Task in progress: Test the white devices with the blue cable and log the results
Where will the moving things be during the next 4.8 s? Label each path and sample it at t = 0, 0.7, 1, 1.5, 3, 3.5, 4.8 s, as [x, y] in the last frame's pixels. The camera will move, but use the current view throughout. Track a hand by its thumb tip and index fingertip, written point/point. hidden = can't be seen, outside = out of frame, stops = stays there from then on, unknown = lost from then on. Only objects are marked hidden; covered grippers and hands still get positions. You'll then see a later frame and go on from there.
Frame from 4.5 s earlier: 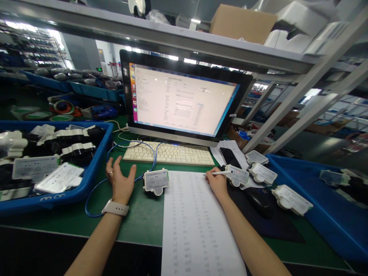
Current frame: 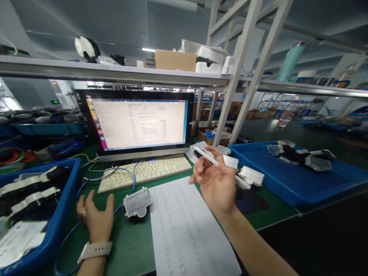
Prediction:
white pen: [220, 166] [198, 172] [197, 174] [197, 174] [207, 170] [202, 174] [183, 201]
printed log sheet: [185, 228] [185, 228] [185, 228] [185, 228] [185, 228] [182, 209] [168, 209]
left hand: [110, 194]/[93, 190] [191, 197]/[188, 188] [192, 197]/[188, 187] [193, 197]/[189, 187] [193, 200]/[188, 187] [181, 239]/[178, 206] [144, 218]/[140, 188]
right hand: [220, 161]/[207, 153] [189, 176]/[191, 178] [189, 176]/[190, 179] [189, 177]/[191, 180] [197, 167]/[199, 171] [195, 166]/[191, 169] [180, 213]/[172, 191]

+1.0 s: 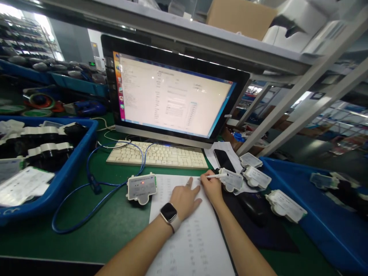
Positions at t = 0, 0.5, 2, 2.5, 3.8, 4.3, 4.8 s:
white pen: [214, 176] [214, 177] [228, 177] [220, 179] [189, 200] [182, 194] [214, 177]
white and black device: [141, 188] [141, 188] [141, 188] [141, 188] [146, 189] [139, 177] [134, 181]
printed log sheet: [187, 230] [187, 230] [187, 230] [188, 213] [171, 205] [163, 215] [177, 238]
left hand: [201, 201]/[199, 187] [201, 201]/[199, 187] [201, 204]/[199, 187] [177, 239]/[183, 205] [144, 203]/[147, 171] [135, 192]/[139, 164] [188, 206]/[187, 183]
right hand: [203, 176]/[204, 179] [203, 176]/[204, 180] [216, 170]/[217, 175] [215, 168]/[208, 169] [182, 210]/[179, 184] [171, 202]/[169, 179] [201, 173]/[197, 174]

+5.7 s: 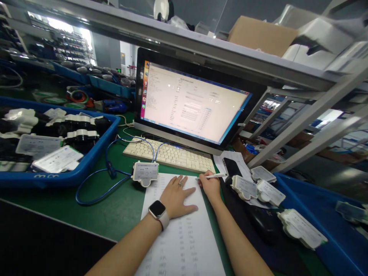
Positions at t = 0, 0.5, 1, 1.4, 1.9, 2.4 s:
white pen: [213, 176] [213, 176] [214, 176] [213, 177] [219, 172] [219, 185]
right hand: [201, 175]/[203, 181] [202, 176]/[204, 180] [202, 175]/[204, 181] [203, 175]/[205, 180] [209, 169]/[210, 178] [210, 181]/[221, 194]

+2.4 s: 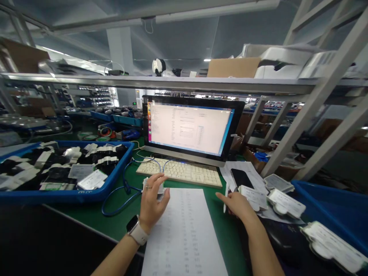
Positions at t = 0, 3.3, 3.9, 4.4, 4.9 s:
white pen: [226, 197] [226, 205] stops
white and black device: [153, 186] hidden [78, 156] stops
white and black device: hidden outside outside [207, 200] [152, 197]
right hand: [215, 193]/[228, 206] outside unknown

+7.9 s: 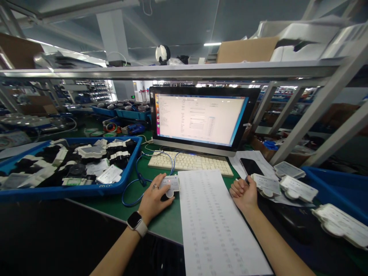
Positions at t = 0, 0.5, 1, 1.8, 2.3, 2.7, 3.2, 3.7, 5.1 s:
blue cable with probe: [142, 180] [142, 180] [142, 180] [142, 180] [142, 180] [142, 180] [142, 180] [139, 177] [163, 173]
left hand: [171, 196]/[170, 189] [171, 196]/[170, 188] [171, 196]/[170, 189] [171, 197]/[170, 189] [171, 197]/[169, 189] [171, 197]/[170, 188] [169, 195]/[168, 184] [146, 177]/[141, 182] [164, 179]/[163, 171]

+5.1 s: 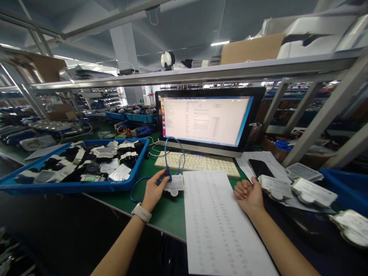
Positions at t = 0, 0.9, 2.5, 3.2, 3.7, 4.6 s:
white pen: hidden [248, 195] [248, 195] [248, 195] [248, 195] [257, 190]
blue cable with probe: [168, 172] [167, 178] [168, 178] [168, 179] [150, 172] [151, 172]
black computer mouse: [305, 225] [303, 214] [296, 221] [296, 220] [283, 223] [298, 225]
left hand: [169, 177]/[168, 170] [168, 186]/[167, 176] [167, 183]/[168, 177] [167, 183]/[168, 176] [155, 176]/[152, 171] [155, 175]/[151, 172]
right hand: [248, 176]/[248, 188] [285, 205]/[290, 208] [288, 219]/[288, 209] [288, 219]/[287, 209] [274, 218]/[273, 214] [237, 194]/[240, 195]

